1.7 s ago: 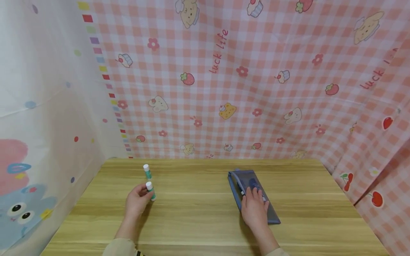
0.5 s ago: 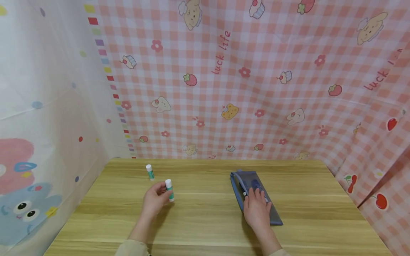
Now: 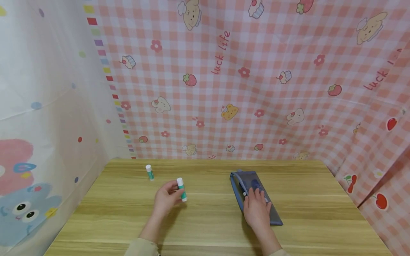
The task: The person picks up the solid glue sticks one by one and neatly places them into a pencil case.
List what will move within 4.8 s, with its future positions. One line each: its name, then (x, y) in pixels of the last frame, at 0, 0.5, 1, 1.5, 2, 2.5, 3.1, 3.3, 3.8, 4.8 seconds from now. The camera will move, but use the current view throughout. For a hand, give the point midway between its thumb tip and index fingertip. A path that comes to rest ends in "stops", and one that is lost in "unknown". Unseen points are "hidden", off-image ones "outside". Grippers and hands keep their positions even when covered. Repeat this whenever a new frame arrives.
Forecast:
green glue stick with white cap: (182, 190) (200, 190) (217, 192) (229, 195) (234, 194) (237, 193) (243, 194) stops
left hand: (183, 184) (201, 184) (217, 186) (228, 188) (233, 187) (235, 187) (237, 187) (236, 187) (235, 186) (226, 183)

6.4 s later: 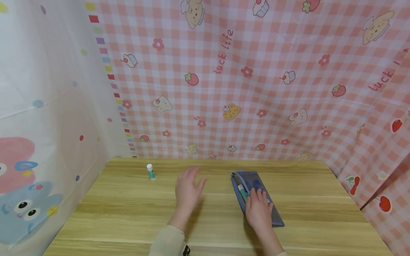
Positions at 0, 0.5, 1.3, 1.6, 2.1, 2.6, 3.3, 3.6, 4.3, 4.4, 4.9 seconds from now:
left hand: (203, 171) (186, 170) (165, 171) (159, 172) (153, 173) (150, 171) (150, 168) (152, 167) (153, 168) stops

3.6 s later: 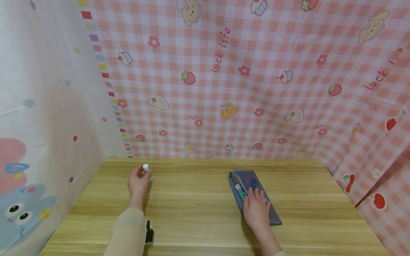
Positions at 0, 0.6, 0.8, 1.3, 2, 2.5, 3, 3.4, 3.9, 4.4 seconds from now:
green glue stick with white cap: (147, 171) (147, 171) (149, 172) (151, 174) (162, 178) (178, 181) (196, 184) (207, 187) (221, 191) (231, 194)
left hand: (148, 167) (150, 168) (150, 168) (152, 170) (163, 173) (178, 174) (195, 176) (207, 179) (219, 182) (229, 185)

